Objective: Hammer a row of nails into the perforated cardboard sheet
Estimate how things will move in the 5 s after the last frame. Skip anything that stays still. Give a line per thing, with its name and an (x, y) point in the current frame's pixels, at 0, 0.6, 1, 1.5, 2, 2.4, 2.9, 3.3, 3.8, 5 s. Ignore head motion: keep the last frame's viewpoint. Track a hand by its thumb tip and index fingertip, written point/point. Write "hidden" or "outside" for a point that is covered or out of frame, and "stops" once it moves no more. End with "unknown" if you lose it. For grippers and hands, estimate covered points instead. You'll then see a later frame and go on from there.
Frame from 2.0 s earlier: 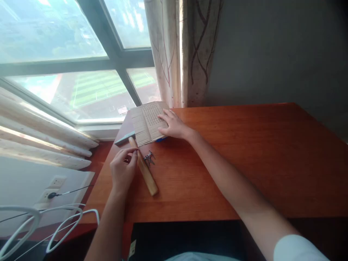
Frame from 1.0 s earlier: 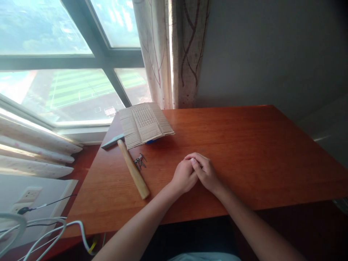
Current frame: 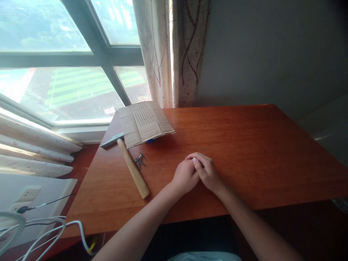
perforated cardboard sheet: (146, 122) (146, 122) (146, 122) (146, 122) (146, 122) (146, 122) (146, 122) (144, 122) (173, 127) (194, 131)
blue support block: (151, 141) (151, 141) (151, 141) (151, 141) (151, 141) (151, 141) (151, 141) (150, 141) (173, 148) hidden
left hand: (200, 167)/(202, 173) (200, 166)/(201, 174) (200, 168)/(202, 174) (200, 168)/(202, 174) (200, 168)/(203, 173) (200, 169)/(203, 173) (151, 144)/(157, 141) (145, 128)/(145, 120) (170, 136)/(172, 128) (182, 140)/(186, 131)
right hand: (194, 159)/(187, 162) (194, 159)/(187, 162) (194, 159)/(187, 163) (193, 160)/(186, 162) (194, 159)/(185, 160) (196, 158)/(189, 160) (200, 156)/(194, 155) (200, 155)/(194, 154) (206, 149)/(203, 145) (210, 131)/(208, 121)

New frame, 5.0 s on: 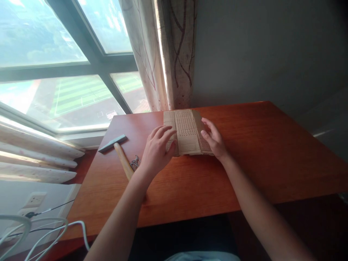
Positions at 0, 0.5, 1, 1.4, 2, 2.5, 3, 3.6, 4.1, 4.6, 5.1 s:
wooden-handled hammer: (126, 165) (126, 165) (134, 164) (149, 163) (229, 147) (260, 130) (253, 128) (256, 130) stops
metal nail: hidden hidden hidden (119, 188) (119, 188) (119, 188) (121, 180) (124, 170) hidden hidden hidden
left hand: (174, 142)/(178, 133) (128, 152)/(117, 152) unknown
right hand: (203, 131)/(201, 121) (212, 128)/(211, 126) (216, 126)/(216, 123) (210, 130)/(201, 129) (226, 128)/(223, 130) (268, 103)/(263, 119) (253, 110)/(255, 130) (253, 113)/(258, 132) (250, 114)/(254, 133) stops

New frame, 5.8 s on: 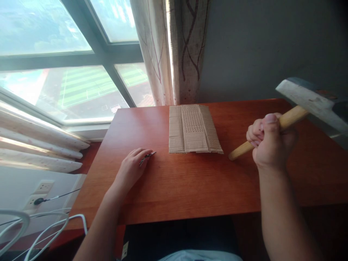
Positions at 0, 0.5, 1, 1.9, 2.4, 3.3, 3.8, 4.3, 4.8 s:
wooden-handled hammer: (271, 131) (272, 131) (270, 131) (272, 131) (273, 131) (269, 132) (273, 130) (268, 120) (238, 121)
metal nail: hidden hidden hidden hidden hidden (145, 161) (143, 169) (160, 147) (174, 116)
left hand: (150, 157)/(153, 153) (141, 161)/(142, 158) (157, 155)/(153, 150) (150, 150)/(147, 150) (146, 151)/(146, 149) (144, 164)/(145, 161) (141, 168)/(141, 171) (158, 148)/(157, 147) (174, 114)/(173, 116)
right hand: (266, 115)/(270, 135) (266, 116)/(269, 135) (267, 115)/(268, 135) (273, 115)/(270, 136) (266, 116)/(270, 136) (262, 117)/(267, 137) (270, 114)/(269, 131) (267, 108)/(261, 125) (225, 104)/(229, 114)

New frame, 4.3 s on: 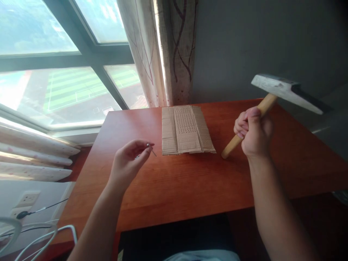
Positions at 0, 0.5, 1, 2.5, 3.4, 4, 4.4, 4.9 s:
perforated cardboard sheet: (186, 130) (186, 130) (181, 134) (177, 139) (177, 141) (179, 140) (178, 142) (178, 143)
wooden-handled hammer: (254, 119) (229, 121) (212, 138) (210, 135) (216, 133) (222, 136) (224, 138) (227, 131)
metal nail: (152, 150) (166, 118) (167, 129) (154, 139) (144, 139) (177, 132) (174, 137) (179, 138)
left hand: (151, 151)/(149, 150) (166, 116)/(165, 118) (167, 127)/(164, 129) (154, 136)/(150, 139) (147, 139)/(144, 138) (175, 134)/(176, 135) (175, 138)/(178, 138) (179, 137)/(181, 136)
right hand: (253, 108)/(249, 124) (216, 105)/(220, 114) (198, 119)/(204, 125) (195, 118)/(198, 124) (200, 116)/(202, 123) (208, 118)/(206, 128) (210, 119)/(209, 128) (217, 114)/(224, 126)

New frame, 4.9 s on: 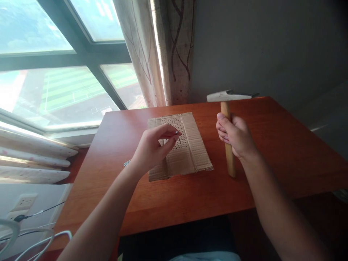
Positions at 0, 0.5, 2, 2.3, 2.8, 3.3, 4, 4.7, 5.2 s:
wooden-handled hammer: (227, 131) (241, 122) (231, 135) (231, 136) (220, 141) (224, 139) (216, 145) (216, 148) (229, 141)
metal nail: (179, 139) (189, 147) stops
left hand: (178, 139)/(180, 137) (184, 145)/(186, 145) (183, 146)/(187, 146) (185, 147)/(187, 146) (185, 147)/(188, 148) (185, 147)/(188, 147) (185, 148)/(187, 150) (183, 148)/(186, 148) (179, 144)/(185, 138)
right hand: (217, 114)/(224, 126) (236, 109)/(238, 128) (224, 120)/(225, 132) (214, 135)/(230, 145) (207, 142)/(226, 152) (208, 141)/(225, 151) (205, 146)/(219, 156) (204, 150)/(218, 159) unknown

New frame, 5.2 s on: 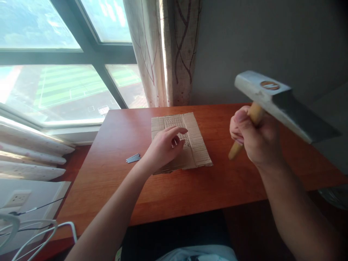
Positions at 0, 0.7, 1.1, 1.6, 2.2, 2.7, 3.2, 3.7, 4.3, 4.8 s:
wooden-handled hammer: (227, 139) (247, 127) (247, 126) (246, 126) (243, 124) (243, 124) (233, 130) (225, 135) (218, 138) (214, 141)
metal nail: hidden hidden (135, 157) (165, 141) (184, 143) stops
left hand: (181, 141)/(187, 136) (136, 157)/(135, 157) (138, 162)/(137, 164) (165, 144)/(162, 141) (183, 143)/(184, 143) (183, 143)/(185, 144) (183, 144)/(186, 144) (184, 144)/(187, 144) (184, 144)/(187, 146) (184, 145)/(186, 148)

